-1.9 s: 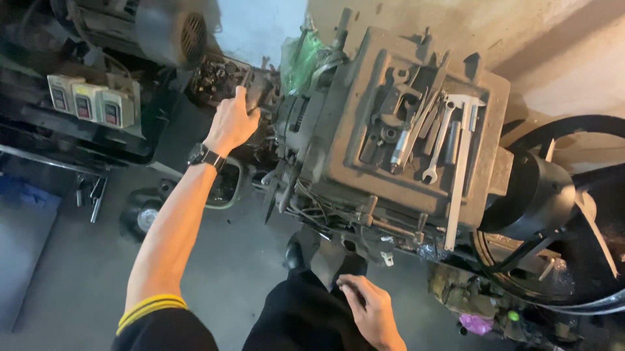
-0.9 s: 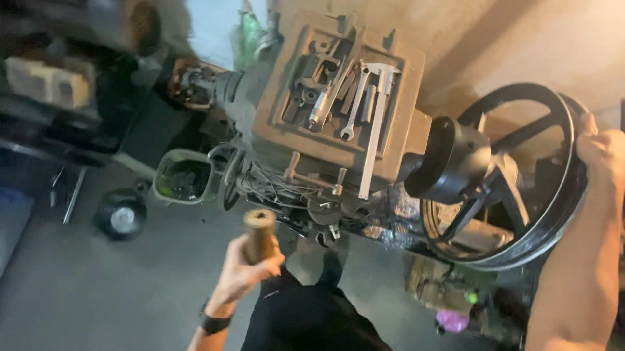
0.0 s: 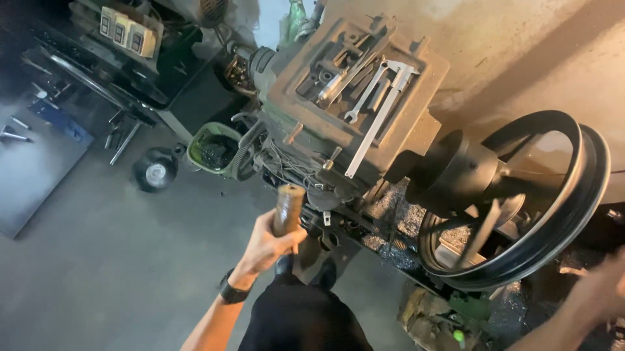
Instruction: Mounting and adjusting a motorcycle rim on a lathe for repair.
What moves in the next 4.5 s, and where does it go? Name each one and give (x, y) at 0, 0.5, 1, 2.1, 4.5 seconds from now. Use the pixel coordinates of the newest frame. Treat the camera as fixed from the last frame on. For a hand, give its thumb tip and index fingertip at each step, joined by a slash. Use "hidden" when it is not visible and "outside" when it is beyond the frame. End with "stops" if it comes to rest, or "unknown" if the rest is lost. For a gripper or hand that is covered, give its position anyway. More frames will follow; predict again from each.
metal cylindrical sleeve: (287, 210) (207, 112) (218, 39) (210, 50) (226, 160)
black spoked motorcycle rim: (513, 202) (513, 200) hidden (509, 217) (513, 217)
left hand: (304, 236)/(300, 225) (223, 133)/(217, 127) (220, 50)/(212, 45) (205, 57)/(202, 50) (210, 157)/(221, 150)
right hand: (597, 246)/(582, 241) (469, 286)/(472, 286) unknown

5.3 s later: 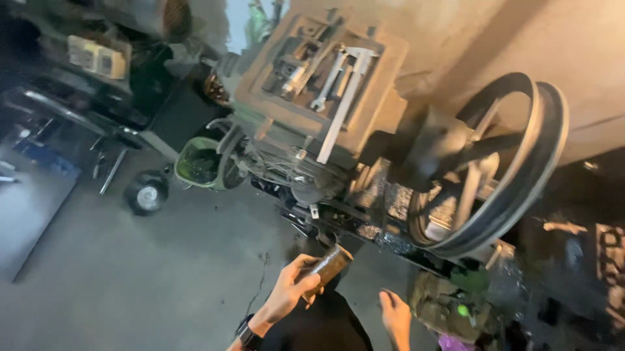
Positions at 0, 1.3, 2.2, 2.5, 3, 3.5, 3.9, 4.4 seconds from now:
metal cylindrical sleeve: (326, 269) (345, 240) hidden hidden hidden hidden hidden hidden
silver combination wrench: (330, 82) (330, 82) (330, 82) (331, 72) (540, 264) (458, 217) (464, 201) (435, 200)
left hand: (317, 274)/(323, 262) (352, 243)/(346, 242) (382, 190)/(377, 195) (318, 100)/(309, 91) (493, 265)/(500, 258) (555, 146)/(548, 128) (534, 125)/(514, 141) (526, 124)/(506, 143)
right hand: (385, 290)/(386, 289) (464, 280)/(458, 273) (459, 350)/(454, 339) (466, 295)/(467, 282) (534, 293)/(521, 268) (461, 224)/(454, 219) (462, 209)/(458, 200) (443, 200)/(431, 208)

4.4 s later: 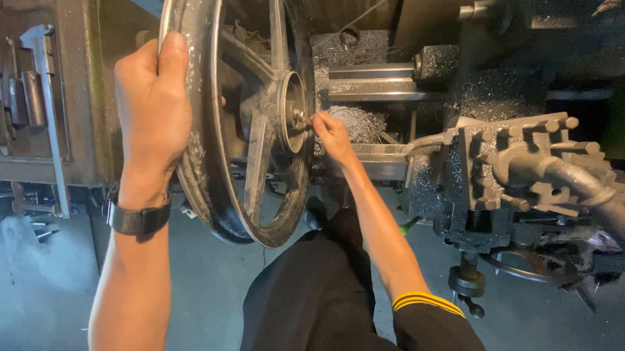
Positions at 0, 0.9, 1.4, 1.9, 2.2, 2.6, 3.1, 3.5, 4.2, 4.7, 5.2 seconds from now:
black spoked motorcycle rim: (244, 115) (258, 124) (277, 120) (278, 93) (277, 96) (282, 91) (282, 91) (280, 94) (252, 104) (252, 104) (292, 140)
silver combination wrench: (309, 120) (319, 128) (328, 146) (345, 183) (354, 205) (363, 214) (364, 219) (252, 206) outside outside outside
left hand: (176, 34)/(189, 77) (243, 213)/(259, 206) (236, 199)/(242, 191) outside (276, 205)/(276, 191) (286, 245)/(284, 243) (197, 149)/(205, 129) (205, 160)/(187, 135) outside outside (323, 188)/(320, 185)
right hand: (315, 116)/(316, 129) (321, 142)/(320, 140) (328, 156)/(328, 163) (343, 195)/(341, 209) (351, 217)/(351, 231) (357, 224)/(357, 238) (357, 229)/(357, 243) (362, 275)/(350, 272) (208, 289)/(205, 255) (282, 283)/(277, 269) (246, 179)/(257, 146)

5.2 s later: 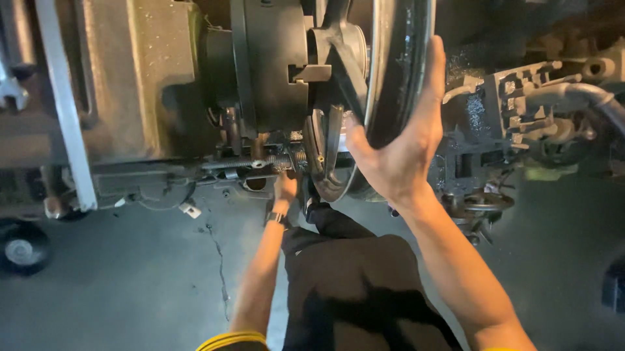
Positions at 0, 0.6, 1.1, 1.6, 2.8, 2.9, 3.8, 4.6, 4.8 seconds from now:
black spoked motorcycle rim: (376, 83) (360, 57) (359, 53) (361, 24) (490, 90) (497, 82) (437, 64) (429, 68) (429, 69)
silver combination wrench: (6, 68) (6, 68) (6, 68) (6, 68) (210, 171) (397, 206) (369, 108) (367, 106) (364, 102)
left hand: (296, 175)/(291, 174) (285, 154)/(286, 168) (280, 160)/(276, 167) (259, 203)/(264, 212) (194, 209)/(201, 200) (325, 246)/(332, 231) (373, 111)/(361, 107) (373, 116)/(364, 102) (374, 114)/(367, 101)
right hand: (352, 118)/(437, 53) (340, 107)/(425, 35) (339, 112)/(431, 35) (331, 121)/(422, 34) (454, 153)/(529, 106) (475, 231)/(496, 192) (357, 123)/(356, 123) (357, 118)/(357, 114) (359, 115)/(355, 109)

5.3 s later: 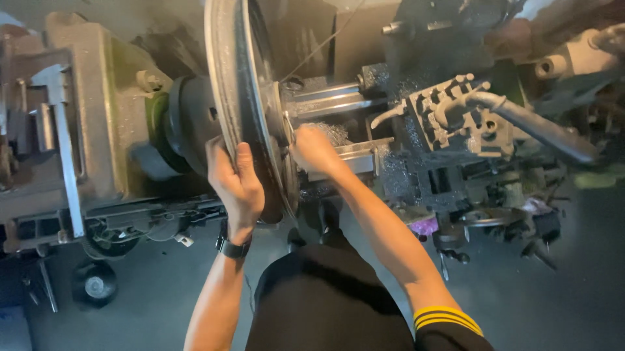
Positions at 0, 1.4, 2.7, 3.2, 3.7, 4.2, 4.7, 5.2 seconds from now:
black spoked motorcycle rim: (250, 112) (254, 97) (246, 112) (241, 108) (235, 107) (236, 105) (246, 100) (244, 102)
silver combination wrench: (291, 135) (298, 127) (306, 139) (290, 135) stops
left hand: (244, 145)/(245, 139) (239, 146)/(248, 171) (238, 148)/(245, 170) (235, 146)/(245, 166) (236, 146)/(244, 168) (238, 146)/(245, 167) (236, 146)/(245, 166) (238, 147)/(245, 171)
right hand: (294, 148)/(299, 146) (303, 149)/(300, 129) (312, 162)/(310, 135) (296, 152)/(290, 137) (302, 154)/(295, 138) (299, 155)/(296, 128) (304, 156)/(301, 129) (302, 153)/(297, 134)

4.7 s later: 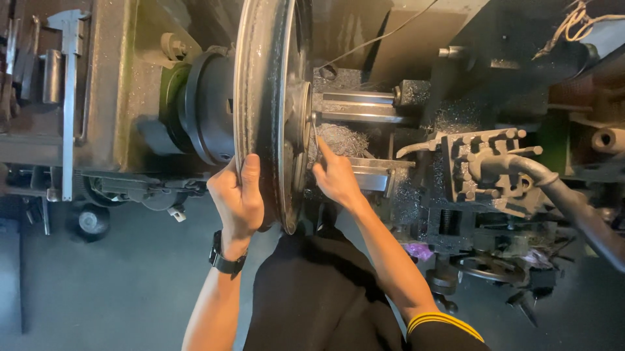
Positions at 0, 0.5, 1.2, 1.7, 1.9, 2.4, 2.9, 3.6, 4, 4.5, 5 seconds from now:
black spoked motorcycle rim: (273, 112) (272, 113) (269, 118) (269, 120) (268, 116) (271, 113) (267, 118) (266, 117) (267, 118) (267, 125) (161, 161)
silver combination wrench: (316, 137) (317, 140) (328, 139) (312, 138) (311, 133) (320, 137) (314, 133) (332, 130) (314, 140) (313, 134) (380, 207)
left hand: (252, 155)/(256, 173) (253, 155)/(255, 179) (249, 157)/(255, 174) (251, 154)/(256, 171) (252, 155)/(256, 175) (253, 156)/(254, 178) (250, 154)/(254, 174) (251, 156)/(254, 173) (251, 158)/(256, 176) (249, 158)/(253, 176) (190, 271)/(156, 248)
right hand: (320, 160)/(325, 131) (320, 158)/(320, 135) (321, 153)/(325, 138) (308, 156)/(315, 153) (311, 149)/(314, 125) (323, 159)/(324, 131) (317, 148)/(317, 138) (326, 140)/(328, 122) (317, 157)/(313, 139) (312, 158)/(314, 130) (342, 212)/(332, 208)

